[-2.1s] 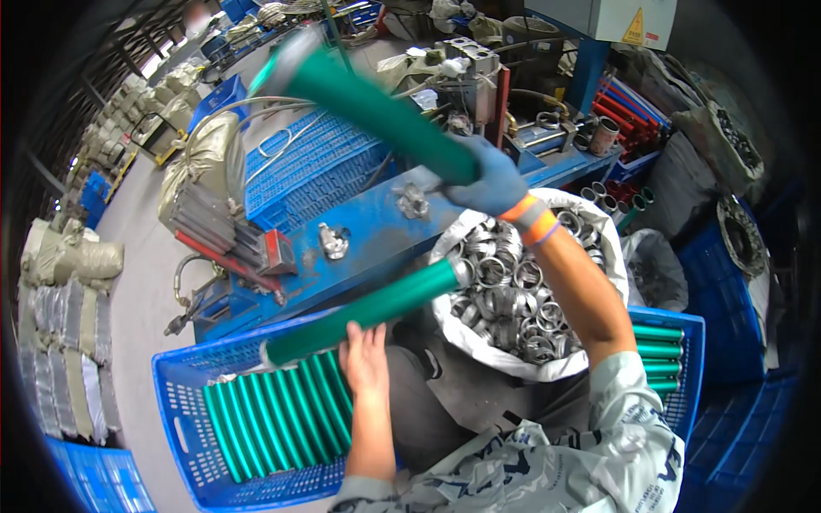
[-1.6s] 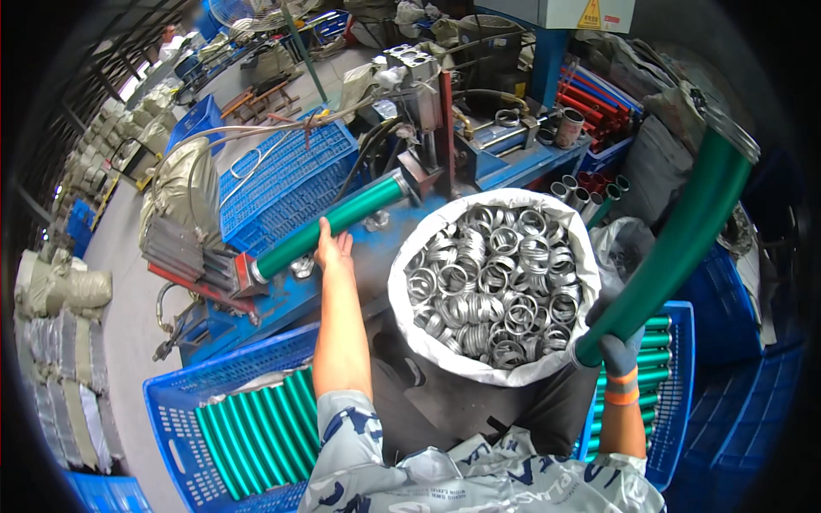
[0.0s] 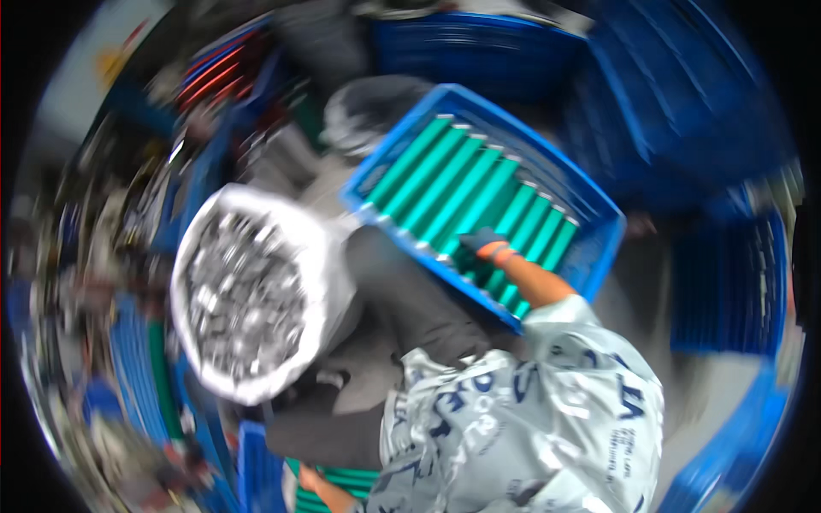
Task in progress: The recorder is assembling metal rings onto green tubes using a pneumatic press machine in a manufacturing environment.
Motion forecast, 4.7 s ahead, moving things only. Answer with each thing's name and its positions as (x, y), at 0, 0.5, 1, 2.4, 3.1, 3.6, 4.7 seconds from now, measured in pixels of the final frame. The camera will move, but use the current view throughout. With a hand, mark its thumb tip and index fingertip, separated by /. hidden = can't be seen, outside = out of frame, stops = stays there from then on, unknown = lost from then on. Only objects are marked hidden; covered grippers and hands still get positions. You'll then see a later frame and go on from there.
green metal tube: (478, 209) hidden hidden (430, 267) stops
green metal tube: hidden (334, 451) (335, 470) (242, 443) (269, 438) (271, 440) (260, 449)
silver threaded ring: hidden hidden hidden (254, 324) (243, 343) (246, 371) (230, 389)
left hand: (296, 449)/(303, 449) (359, 445)/(360, 457) (365, 469)/(363, 480) (267, 464)/(233, 460) (280, 458)/(247, 444) (283, 460)/(250, 444) (281, 465)/(244, 458)
right hand: (465, 236)/(474, 243) (292, 292)/(272, 275) (284, 352)/(256, 341) (253, 309)/(246, 312) (235, 330)/(226, 328) (259, 398)/(213, 351) (272, 366)/(279, 349)

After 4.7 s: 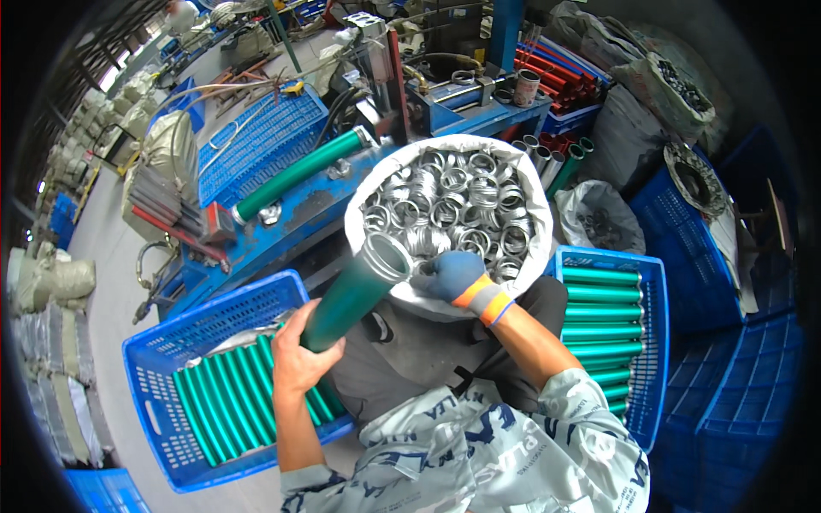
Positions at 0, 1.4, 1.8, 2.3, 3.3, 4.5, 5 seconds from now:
green metal tube: (296, 173) (296, 173) (296, 173) (298, 172) (296, 178) (669, 320) (594, 392)
green metal tube: (336, 312) (307, 306) (311, 304) (269, 300) (549, 105) hidden hidden
silver threaded ring: (387, 256) (194, 348) (203, 345) (213, 355) (214, 214) (247, 205) (247, 205)
silver threaded ring: (425, 269) (413, 261) (415, 260) (319, 239) (356, 124) (366, 130) (366, 130)
left hand: (340, 340)/(321, 303) (276, 316)/(288, 291) (275, 315)/(290, 289) (239, 327)/(255, 306) (280, 165)/(285, 169) (302, 264)/(302, 258) (301, 251)/(298, 247)
right hand: (419, 281)/(429, 277) (422, 270)/(412, 242) (417, 280)/(417, 223) (333, 156)/(340, 130) (503, 177)/(509, 137) (631, 332)/(644, 317) (594, 388)/(585, 402)

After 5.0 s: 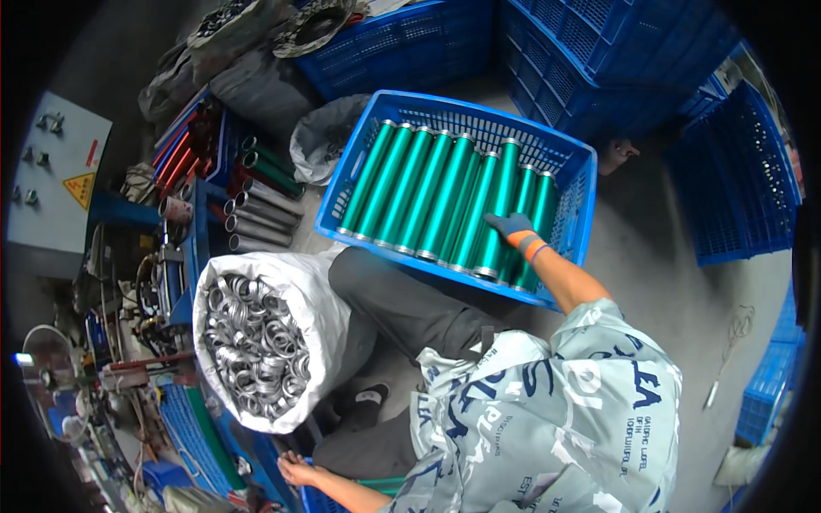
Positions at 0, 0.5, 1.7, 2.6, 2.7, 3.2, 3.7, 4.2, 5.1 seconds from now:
green metal tube: (500, 208) (456, 203) (467, 210) hidden hidden hidden hidden hidden hidden
green metal tube: hidden hidden hidden hidden hidden (388, 470) (390, 468) outside (307, 469)
left hand: (278, 458)/(276, 458) (289, 467)/(287, 466) (296, 448)/(291, 452) (323, 455)/(323, 463) (369, 477)/(371, 487) (408, 458)/(412, 471) (409, 450)/(415, 453) (353, 498)/(357, 500) (328, 487)/(293, 479)
right hand: (487, 218)/(504, 227) (462, 201)/(474, 196) (466, 148)/(465, 130) (405, 181)/(401, 165) (380, 187)/(380, 172) (290, 357)/(258, 348) (283, 354)/(263, 353) (284, 364)/(275, 354) (271, 392)/(248, 383)

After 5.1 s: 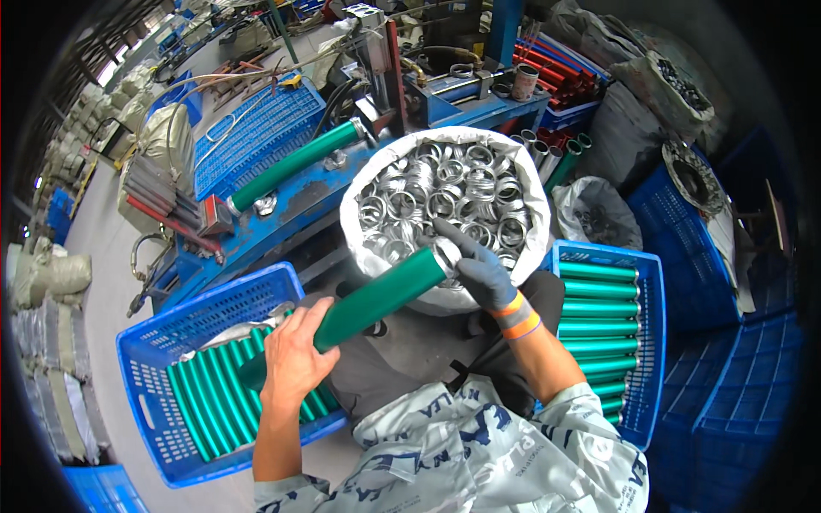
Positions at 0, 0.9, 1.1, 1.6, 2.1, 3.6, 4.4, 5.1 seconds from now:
green metal tube: (349, 317) (357, 326) (358, 327) (354, 328) (357, 329) (337, 324) (326, 317) (265, 312)
silver threaded ring: (446, 256) (441, 274) (438, 275) (434, 278) (439, 281) (221, 341) (219, 354) (186, 354)
silver threaded ring: hidden hidden hidden hidden hidden (480, 259) (439, 266) (305, 236)
left hand: (330, 345)/(326, 302) (340, 351)/(341, 308) (342, 351)/(342, 309) (342, 352)/(341, 311) (341, 352)/(341, 311) (297, 334)/(305, 308) (300, 326)/(307, 302) (245, 341)/(258, 321)
right hand: (454, 268)/(433, 226) (430, 284)/(427, 236) (427, 285)/(423, 238) (426, 288)/(423, 241) (428, 292)/(432, 240) (466, 250)/(451, 232) (435, 291)/(424, 250) (310, 159)/(304, 138)

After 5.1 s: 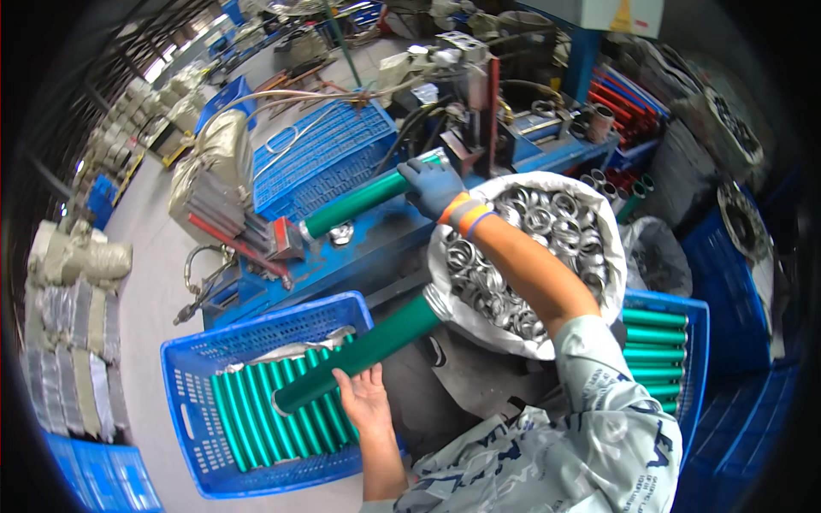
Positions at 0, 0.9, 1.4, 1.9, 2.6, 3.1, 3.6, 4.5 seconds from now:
green metal tube: (362, 354) (370, 184) (384, 191) (380, 178) (371, 182) stops
green metal tube: hidden hidden hidden hidden hidden (367, 371) (361, 380) (381, 291)
silver threaded ring: (305, 231) (744, 64) (782, 220) (703, 444) hidden hidden hidden hidden
silver threaded ring: (437, 159) (625, 326) (649, 412) (609, 469) hidden hidden hidden hidden
silver threaded ring: (281, 401) (293, 224) (312, 226) hidden hidden (305, 220) stops
silver threaded ring: (437, 303) (450, 147) (458, 161) hidden hidden (437, 155) stops
left hand: (331, 377)/(345, 356) (361, 177)/(366, 182) (375, 183)/(386, 192) (385, 174)/(394, 179) (326, 303)/(324, 300) (380, 393)/(363, 398) (391, 396)/(390, 398) (378, 331)/(362, 292)
right hand: (408, 193)/(402, 170) (690, 288)/(674, 247) (705, 387)/(704, 361) (646, 459)/(648, 470) (620, 410)/(624, 423) (561, 302)/(571, 263) (532, 321)/(536, 308) (571, 309)/(565, 303)

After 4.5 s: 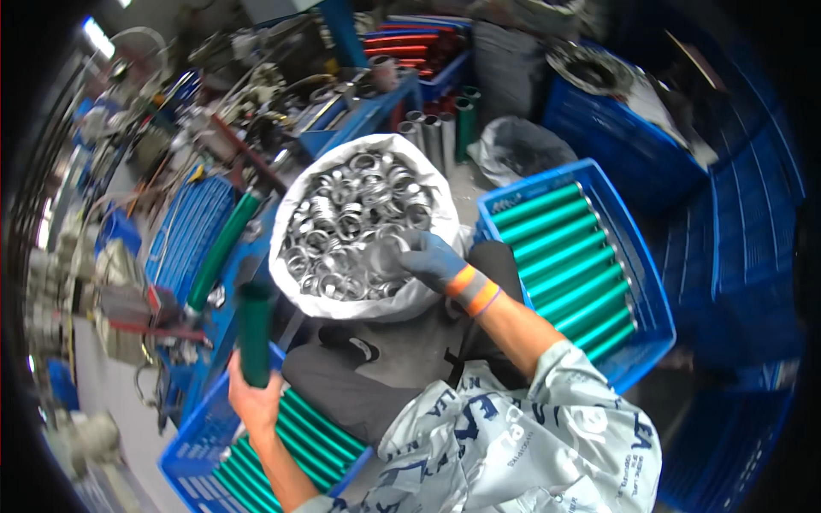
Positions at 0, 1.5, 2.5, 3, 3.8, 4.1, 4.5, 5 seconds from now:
green metal tube: (254, 340) (234, 380) (266, 370) (323, 372) (335, 387) (337, 391) (340, 386) (349, 385)
silver threaded ring: (387, 254) (174, 323) (187, 432) (214, 376) (233, 391) (238, 394) (239, 385) (245, 390)
silver threaded ring: hidden (383, 237) (341, 303) (452, 359) (448, 378) stops
left hand: (272, 372)/(241, 350) (273, 394)/(245, 371) (236, 394)/(242, 370) (202, 427)/(199, 349) (229, 398)/(231, 361) (235, 402)/(238, 363) (233, 397)/(235, 355) (250, 402)/(236, 353)
right hand: (395, 259)/(390, 257) (395, 252)/(394, 244) (346, 303)/(328, 283) (442, 339)/(421, 347) (437, 360)/(435, 383) (435, 363)/(440, 388) (438, 362)/(432, 387) (444, 356)/(431, 370)

